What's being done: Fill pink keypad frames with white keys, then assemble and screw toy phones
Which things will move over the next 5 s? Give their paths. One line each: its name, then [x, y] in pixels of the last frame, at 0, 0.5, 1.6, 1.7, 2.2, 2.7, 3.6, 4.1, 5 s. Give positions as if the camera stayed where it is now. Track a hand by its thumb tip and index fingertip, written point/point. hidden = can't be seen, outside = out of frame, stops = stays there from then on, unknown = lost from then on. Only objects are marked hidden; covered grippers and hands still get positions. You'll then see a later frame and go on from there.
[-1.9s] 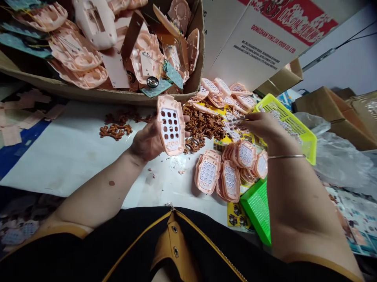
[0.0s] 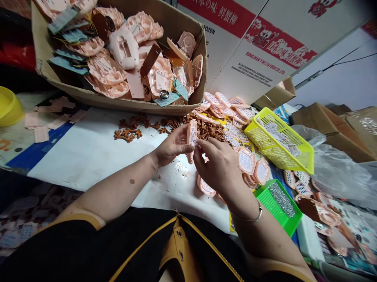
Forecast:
pink keypad frame: [192, 140] [188, 139] [227, 161] [226, 167] [231, 187] stops
white key sheet: [194, 137] [188, 138] [228, 162] [226, 168] [231, 186] stops
pink keypad frame: hidden hidden hidden hidden hidden [201, 115] [201, 115] [179, 138] [163, 119]
left hand: [194, 147]/[196, 128] [182, 137]/[194, 134] [195, 136]/[201, 135] [194, 135]/[199, 135] [157, 105]/[168, 109] [164, 113]/[170, 118] [170, 113]/[173, 119] [178, 115]/[191, 128] [159, 100]/[173, 105]
right hand: [196, 146]/[194, 147] [183, 164]/[185, 138] [227, 184]/[222, 171] [224, 187]/[220, 176] [211, 157]/[210, 154] [204, 117]/[205, 120] [205, 118]/[203, 121] [195, 149]/[186, 146] [184, 143]/[184, 146]

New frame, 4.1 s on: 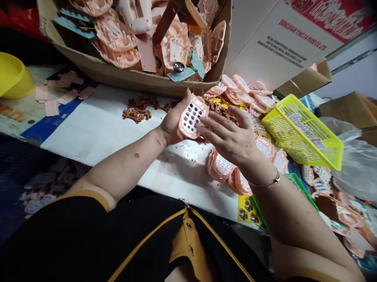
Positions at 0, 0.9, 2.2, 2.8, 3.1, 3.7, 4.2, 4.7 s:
pink keypad frame: [193, 118] [176, 94] [180, 97] [194, 108] [192, 107] [189, 111] [187, 110] [192, 113]
white key sheet: hidden hidden hidden hidden hidden hidden [261, 115] [247, 105]
left hand: [194, 89]/[207, 105] [173, 68]/[188, 76] [179, 71]/[194, 81] [182, 80]/[203, 87] [181, 83]/[204, 89] [173, 83]/[200, 94] [174, 80]/[198, 94] [179, 84]/[203, 96]
right hand: [209, 131]/[199, 128] [194, 128]/[195, 131] [192, 134]/[194, 138] [194, 129]/[190, 127] [180, 144]/[185, 129] [248, 126]/[245, 122] [260, 109]/[259, 114] [251, 107]/[252, 109]

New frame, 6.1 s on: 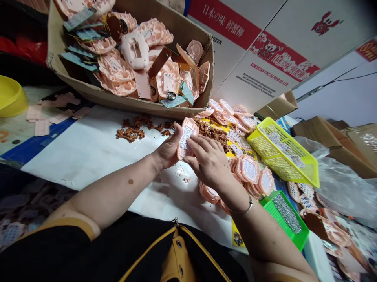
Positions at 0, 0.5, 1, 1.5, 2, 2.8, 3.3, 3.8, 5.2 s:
pink keypad frame: [187, 139] [188, 140] [186, 137] [221, 159] [222, 178] stops
white key sheet: [187, 139] [187, 140] [186, 136] [221, 159] [222, 178] stops
pink keypad frame: hidden hidden hidden hidden hidden hidden hidden [229, 109] [132, 97]
left hand: [178, 118]/[199, 126] [176, 117]/[202, 127] [169, 119]/[197, 120] [184, 116]/[202, 129] [187, 117]/[199, 129] [163, 108]/[176, 119] [151, 103]/[167, 109] [159, 104]/[171, 113] [74, 89]/[125, 58]
right hand: [183, 156]/[186, 141] [176, 170]/[184, 135] [177, 169]/[182, 142] [220, 184]/[215, 169] [222, 195]/[220, 183] [208, 110]/[205, 108] [216, 116]/[223, 116] [237, 113]/[237, 110] [170, 150]/[165, 150]

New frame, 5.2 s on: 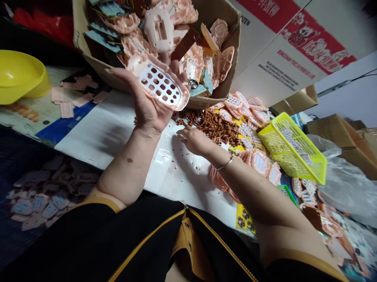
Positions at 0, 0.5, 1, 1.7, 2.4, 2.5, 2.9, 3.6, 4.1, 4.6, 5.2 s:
pink keypad frame: [159, 83] [186, 104] [201, 129] [204, 131] [205, 130] [207, 133] [203, 127] [203, 125] [206, 133] stops
white key sheet: hidden hidden hidden hidden hidden hidden hidden [259, 131] [252, 114] [215, 132] [207, 134]
left hand: [107, 72]/[157, 39] [155, 79]/[198, 82] [193, 103]/[213, 118] [193, 103]/[219, 119] [194, 104]/[216, 116] [193, 105]/[218, 119] [186, 99]/[213, 116] [190, 98]/[210, 116] [197, 104]/[216, 125] [200, 110]/[220, 128] [200, 106]/[215, 125]
right hand: [185, 139]/[179, 139] [206, 134]/[202, 130] [221, 147]/[219, 143] [194, 163]/[197, 144] [197, 163]/[200, 146] [198, 164]/[199, 150] [246, 132]/[244, 131] [260, 130]/[260, 132] [250, 121]/[248, 121] [223, 134]/[215, 135] [221, 139]/[206, 131]

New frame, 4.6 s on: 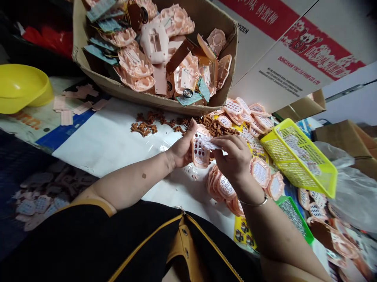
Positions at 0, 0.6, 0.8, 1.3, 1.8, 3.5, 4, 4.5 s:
pink keypad frame: [201, 146] [200, 144] [200, 143] [204, 147] [191, 171] [233, 167] stops
white key sheet: [207, 143] [200, 144] [199, 142] [204, 147] [191, 171] [233, 167] stops
left hand: [194, 119]/[215, 137] [194, 115]/[209, 134] [190, 116]/[214, 130] [194, 117]/[215, 129] [199, 158]/[196, 157] [210, 194]/[206, 153] [214, 185]/[217, 157] unknown
right hand: [217, 144]/[209, 145] [216, 149]/[201, 141] [196, 160]/[192, 141] [202, 174]/[202, 167] [191, 195]/[187, 192] [233, 219]/[254, 209] [235, 206]/[244, 192] [234, 200]/[245, 186]

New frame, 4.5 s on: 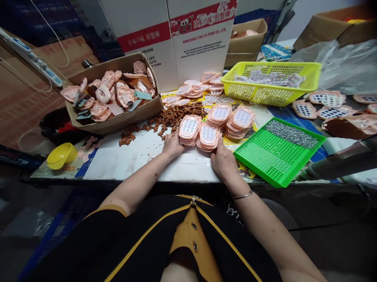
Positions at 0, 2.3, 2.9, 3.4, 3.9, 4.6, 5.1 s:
bunch of brown plastic buttons: [127, 139] [142, 143] [167, 129] [165, 137] [165, 141] stops
heap of brown plastic buttons: [177, 116] [177, 116] [176, 116] [161, 115] [168, 121] [163, 123] [163, 123]
right hand: [215, 153]/[219, 137] [178, 111]/[179, 105] [179, 117]/[174, 113] [167, 126]/[158, 128] [164, 119]/[166, 112] [167, 117]/[168, 113] [151, 112]/[155, 112]

